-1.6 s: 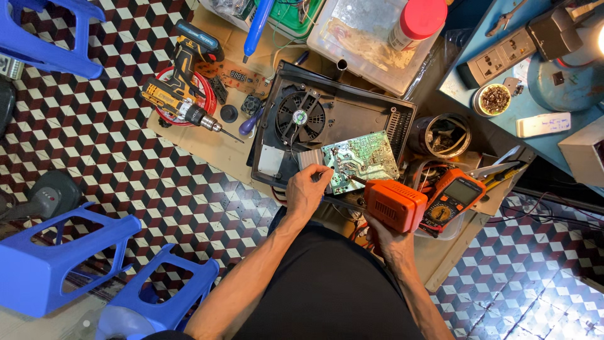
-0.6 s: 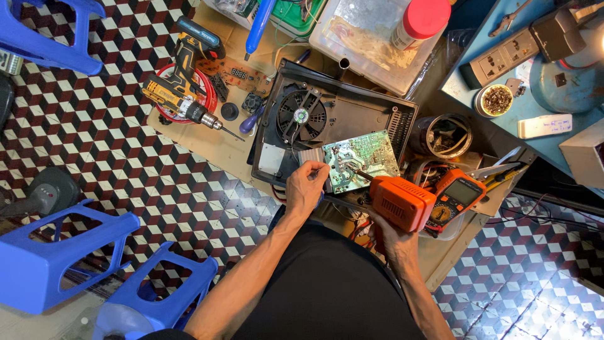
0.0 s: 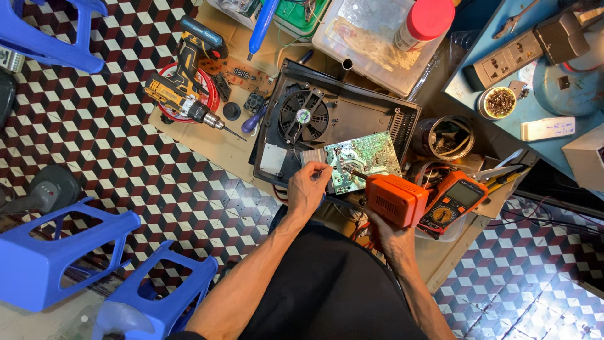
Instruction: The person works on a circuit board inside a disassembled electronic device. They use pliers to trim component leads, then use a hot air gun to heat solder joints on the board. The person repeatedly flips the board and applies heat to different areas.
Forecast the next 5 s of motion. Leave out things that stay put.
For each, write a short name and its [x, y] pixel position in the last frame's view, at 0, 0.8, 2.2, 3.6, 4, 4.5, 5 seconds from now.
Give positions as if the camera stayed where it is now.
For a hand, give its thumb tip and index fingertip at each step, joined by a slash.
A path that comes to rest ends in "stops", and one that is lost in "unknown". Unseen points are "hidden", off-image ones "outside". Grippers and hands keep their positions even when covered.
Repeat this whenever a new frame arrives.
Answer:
orange soldering gun: [395, 200] [395, 200] [404, 206] [449, 284] stops
left hand: [330, 168]/[327, 170] [332, 169]/[327, 170] [331, 168]/[327, 169] [415, 276]/[416, 259] [312, 191]/[309, 169] [307, 188]/[315, 155] [340, 146]/[341, 141]
right hand: [370, 210]/[375, 212] [370, 212]/[374, 208] [375, 216]/[375, 217] [424, 311]/[456, 310] [371, 227]/[371, 221] [366, 194]/[363, 194] [372, 199]/[368, 193]

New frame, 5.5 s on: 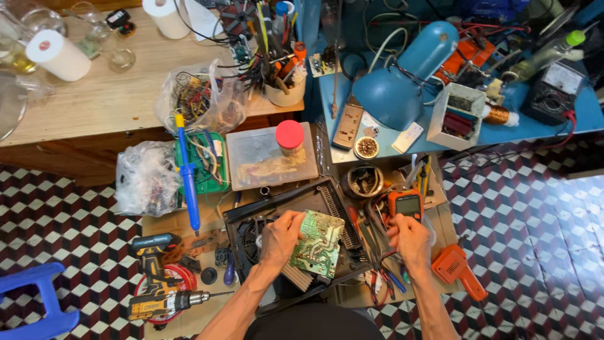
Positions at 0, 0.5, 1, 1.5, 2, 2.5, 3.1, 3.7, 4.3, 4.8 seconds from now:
green circuit board: [317, 244] [311, 232] [309, 235] [315, 241] [306, 254] [306, 254] [306, 254] [303, 247] [307, 246] [301, 253]
small white parts box: [457, 116] [457, 116] [453, 104] [458, 118] [320, 214] [230, 152] [234, 143] stops
bunch of red and blue lighters: [457, 125] [457, 125] [450, 113] [457, 129] [323, 225] [237, 162] [246, 148] [242, 152] [275, 124] [287, 169]
left hand: [298, 217]/[299, 218] [284, 231]/[279, 215] [291, 230]/[287, 218] [291, 237]/[287, 224] [288, 228]/[286, 219] [234, 196]/[224, 185] [251, 165]/[243, 149] [247, 166]/[240, 151] [287, 135]/[276, 126] [300, 181]/[288, 171]
right hand: [394, 214]/[390, 219] [383, 206]/[424, 186] [459, 125]/[462, 129] [465, 148]/[457, 149] [347, 235]/[343, 220] [262, 168]/[252, 156] [293, 190]/[298, 181] [301, 209]/[307, 202] [314, 217]/[316, 211] [316, 221]/[317, 217]

